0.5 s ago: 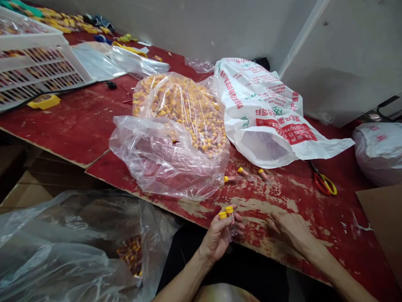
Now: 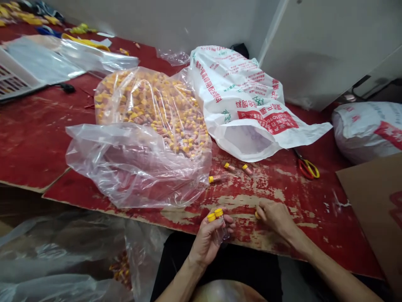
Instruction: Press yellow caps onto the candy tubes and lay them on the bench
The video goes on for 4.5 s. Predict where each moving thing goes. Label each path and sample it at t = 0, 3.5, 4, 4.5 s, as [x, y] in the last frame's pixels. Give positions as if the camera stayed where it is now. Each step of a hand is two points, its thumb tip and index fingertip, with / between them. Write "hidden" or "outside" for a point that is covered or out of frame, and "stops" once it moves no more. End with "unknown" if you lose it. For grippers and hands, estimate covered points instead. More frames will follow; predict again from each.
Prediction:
yellow-capped candy tube: [230, 168] [230, 168] [238, 180] hidden
right hand: [258, 206]/[262, 216] [236, 195]/[233, 188] [239, 185]/[236, 182] [255, 214]/[251, 217]

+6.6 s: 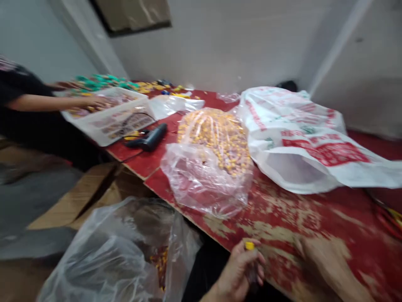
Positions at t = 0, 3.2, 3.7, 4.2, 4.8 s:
yellow-capped candy tube: hidden hidden hidden [241, 208] [259, 223]

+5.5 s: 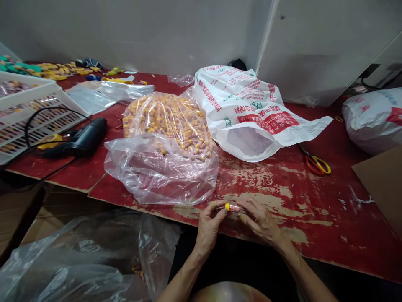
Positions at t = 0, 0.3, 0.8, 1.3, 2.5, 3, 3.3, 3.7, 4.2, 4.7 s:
yellow-capped candy tube: [232, 207] [232, 209] [232, 210] [230, 207] [256, 172] stops
yellow-capped candy tube: hidden hidden hidden hidden hidden hidden hidden [191, 178] [221, 194] [221, 197]
left hand: [227, 210]/[226, 203] [226, 212]/[226, 205] [226, 213]/[225, 207] [224, 210]/[223, 206] [205, 153]/[205, 154] unknown
right hand: [242, 214]/[234, 206] [237, 215]/[231, 206] [239, 206]/[239, 212] [240, 204]/[239, 206] [263, 162]/[261, 160] unknown

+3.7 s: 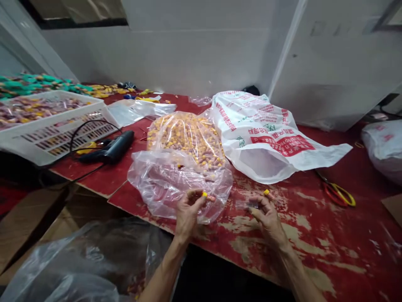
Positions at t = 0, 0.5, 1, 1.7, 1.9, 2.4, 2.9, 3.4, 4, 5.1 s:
yellow-capped candy tube: [209, 196] [235, 216] [235, 220] [237, 223] [238, 223] [257, 200] [259, 197] stops
yellow-capped candy tube: hidden hidden hidden hidden hidden hidden [203, 182] [206, 211] [233, 222] hidden
left hand: [205, 195]/[203, 193] [231, 218]/[229, 215] [230, 222]/[231, 222] [231, 224]/[232, 226] [232, 225]/[234, 227] [201, 186]/[205, 185] [207, 183]/[207, 186] [205, 214]/[202, 209] [229, 225]/[225, 218] unknown
right hand: [248, 207]/[249, 199] [245, 225]/[245, 217] [245, 225]/[243, 220] [244, 224]/[243, 224] [245, 223]/[245, 230] [263, 208]/[261, 203] [257, 169]/[254, 169] [254, 159]/[253, 155] [246, 228]/[240, 223] unknown

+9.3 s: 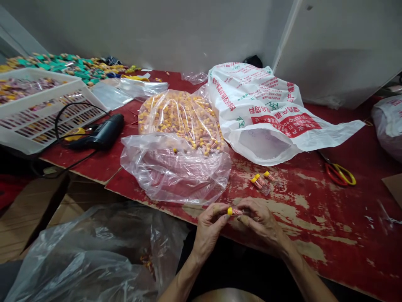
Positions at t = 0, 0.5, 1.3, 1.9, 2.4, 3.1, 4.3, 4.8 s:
yellow-capped candy tube: [235, 211] [229, 212] [229, 213] [244, 186] stops
yellow-capped candy tube: hidden hidden hidden hidden hidden [205, 198] [232, 212] [229, 213]
left hand: [230, 215]/[231, 209] [224, 213]/[225, 209] [224, 212]/[224, 210] [176, 175]/[181, 175] [175, 152]/[177, 154] [203, 201]/[199, 195] [227, 216]/[226, 209] [224, 216]/[223, 211]
right hand: [241, 215]/[236, 212] [239, 215]/[236, 205] [241, 210]/[239, 211] [250, 201]/[251, 197] [258, 179]/[258, 177] [256, 140]/[257, 137] [242, 216]/[235, 212] [236, 216]/[232, 209]

